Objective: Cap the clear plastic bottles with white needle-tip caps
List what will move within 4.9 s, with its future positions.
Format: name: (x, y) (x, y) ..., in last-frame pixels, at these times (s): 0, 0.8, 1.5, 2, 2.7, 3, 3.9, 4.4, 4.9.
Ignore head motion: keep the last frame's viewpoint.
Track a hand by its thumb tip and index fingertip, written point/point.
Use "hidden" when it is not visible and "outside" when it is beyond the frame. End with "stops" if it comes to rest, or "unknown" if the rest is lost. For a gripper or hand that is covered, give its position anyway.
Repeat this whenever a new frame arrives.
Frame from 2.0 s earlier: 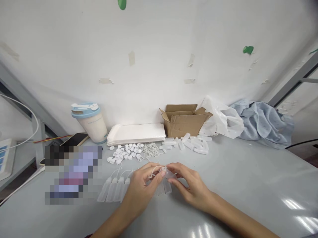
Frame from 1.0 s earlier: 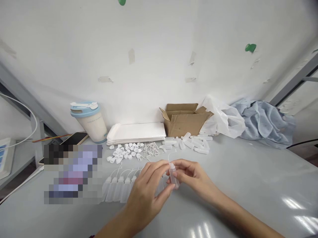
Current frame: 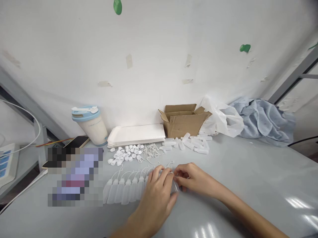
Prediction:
clear plastic bottle: (200, 151) (200, 151) (200, 150) (201, 150) (181, 154) (169, 169) (171, 170) (172, 172) (175, 177)
white needle-tip cap: hidden hidden hidden (148, 156) (153, 156) (160, 165) (163, 170) (164, 169) (167, 173)
left hand: (172, 190)/(176, 178) (172, 192)/(174, 177) (136, 163)/(145, 166) (132, 171)/(150, 161) (147, 161)/(152, 156) (160, 166)/(160, 166) (163, 168)/(163, 170) (165, 172)/(164, 170) (167, 171)/(165, 176)
right hand: (176, 177)/(175, 184) (175, 178)/(175, 185) (201, 150)/(198, 149) (206, 150)/(205, 148) (183, 157)/(184, 155) (171, 173)/(171, 170) (171, 176)/(169, 170) (171, 177)/(170, 172) (172, 181)/(167, 170)

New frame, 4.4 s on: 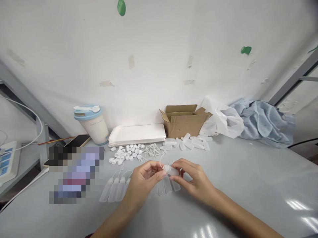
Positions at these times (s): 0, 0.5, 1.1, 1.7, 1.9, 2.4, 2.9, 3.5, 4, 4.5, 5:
clear plastic bottle: (172, 171) (176, 177) (178, 172) (175, 174) (178, 171) (182, 175) (182, 181) (181, 183) (179, 182) stops
white needle-tip cap: (164, 169) (167, 172) (172, 166) (169, 170) (174, 164) (177, 167) (177, 171) stops
white needle-tip cap: hidden hidden hidden hidden hidden hidden hidden hidden hidden (161, 144) (144, 139)
left hand: (166, 171)/(164, 170) (168, 171)/(165, 175) (168, 175)/(171, 175) (167, 172)/(170, 175) (168, 172)/(170, 163) (181, 180)/(181, 168) (179, 187)/(180, 177) (180, 190)/(180, 178) (163, 150)/(168, 153) (161, 148)/(163, 150) (147, 140)/(146, 142)
right hand: (172, 177)/(170, 172) (172, 181)/(167, 170) (173, 173)/(171, 166) (172, 177)/(169, 170) (174, 170)/(175, 166) (177, 167)/(178, 168) (181, 173)/(180, 177) (182, 173)/(180, 178) (186, 151)/(183, 150) (191, 141)/(183, 137) (191, 140)/(183, 140)

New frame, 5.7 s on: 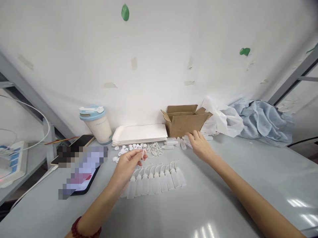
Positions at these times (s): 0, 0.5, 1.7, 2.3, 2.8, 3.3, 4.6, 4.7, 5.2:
clear plastic bottle: (188, 141) (164, 164) (173, 167) (180, 160) (187, 156) (186, 153) (187, 174) stops
white needle-tip cap: (144, 153) (156, 163) (166, 165) (172, 158) (181, 150) (182, 146) (183, 165) (183, 165) (182, 168)
left hand: (145, 151)/(148, 154) (157, 162)/(157, 174) (168, 165)/(171, 169) (175, 155)/(175, 171) (183, 162)/(185, 149) (186, 165)/(186, 147) (186, 183)/(186, 173) (187, 185)/(187, 173) (159, 153)/(161, 154)
right hand: (196, 141)/(186, 135) (172, 171)/(159, 161) (176, 172)/(167, 162) (180, 162)/(172, 155) (187, 152)/(181, 149) (187, 150)/(180, 149) (190, 168)/(190, 172) (190, 168)/(189, 172) (189, 155)/(188, 160)

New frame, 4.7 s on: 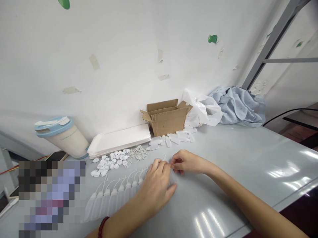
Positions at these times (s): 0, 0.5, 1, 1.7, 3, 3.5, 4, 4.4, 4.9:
clear plastic bottle: (153, 147) (153, 147) (153, 147) (157, 155) (146, 175) (149, 172) (148, 168) (154, 158) (168, 155)
white needle-tip cap: hidden hidden (133, 147) (126, 149) (140, 170) (144, 168) (145, 163) (150, 152) (164, 148)
left hand: (174, 185)/(173, 173) (143, 157)/(146, 158) (134, 145)/(134, 154) (127, 148)/(128, 152) (136, 183)/(141, 167) (138, 186)/(141, 166) (140, 189)/(145, 168) (150, 169)/(150, 152) (167, 157)/(169, 146)
right hand: (175, 168)/(175, 172) (174, 154)/(173, 158) (171, 148)/(167, 148) (160, 156)/(154, 156) (148, 180)/(137, 167) (151, 174)/(141, 166) (147, 172)/(145, 164) (154, 159)/(152, 153) (167, 146)/(165, 146)

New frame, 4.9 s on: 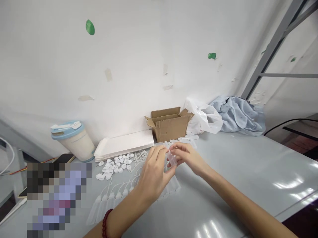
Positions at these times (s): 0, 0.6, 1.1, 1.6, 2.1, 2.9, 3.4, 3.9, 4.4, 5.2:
clear plastic bottle: (172, 160) (180, 178) stops
white needle-tip cap: (168, 153) (176, 167) (176, 169) stops
clear plastic bottle: hidden (160, 152) (160, 152) (160, 152) (159, 153) (161, 155) (143, 183) (146, 182) (149, 179) (148, 182)
white needle-tip cap: hidden hidden hidden hidden (144, 159) (132, 177) (137, 181) (140, 180) (146, 174) (146, 174)
left hand: (171, 162)/(173, 151) (183, 186)/(182, 174) (181, 187)/(183, 176) (150, 169)/(152, 166) (142, 163)/(147, 160) (134, 176)/(132, 177) (136, 181)/(135, 180) (137, 182)/(140, 182) (143, 196)/(147, 179) (140, 194)/(146, 178)
right hand: (171, 152)/(169, 151) (178, 160)/(178, 163) (177, 163)/(177, 165) (176, 147)/(174, 151) (165, 153)/(157, 151) (161, 158)/(154, 154) (151, 186)/(146, 187) (149, 187)/(141, 174) (150, 184)/(143, 170) (148, 181)/(143, 171)

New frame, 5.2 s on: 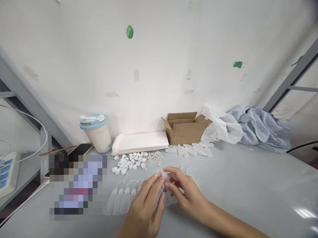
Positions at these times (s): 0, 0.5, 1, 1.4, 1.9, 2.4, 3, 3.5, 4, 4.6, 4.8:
clear plastic bottle: (167, 182) (167, 183) (164, 199) outside outside outside stops
white needle-tip cap: (164, 175) (164, 172) (160, 184) outside (114, 230) (114, 230) (112, 233) stops
left hand: (159, 194)/(166, 179) (157, 191)/(165, 178) (157, 203)/(166, 189) outside outside outside/(115, 237) outside/(120, 210) (149, 163)/(153, 164) (144, 168)/(147, 167) (145, 155)/(145, 158) (148, 155)/(148, 158)
right hand: (167, 182)/(161, 171) (168, 177)/(164, 174) (165, 187)/(156, 193) (163, 186)/(158, 192) (168, 172)/(165, 179) (170, 171)/(169, 179) (182, 153)/(181, 158) (180, 156)/(174, 153) (178, 157)/(171, 154) (180, 154)/(175, 154) (181, 153)/(179, 152)

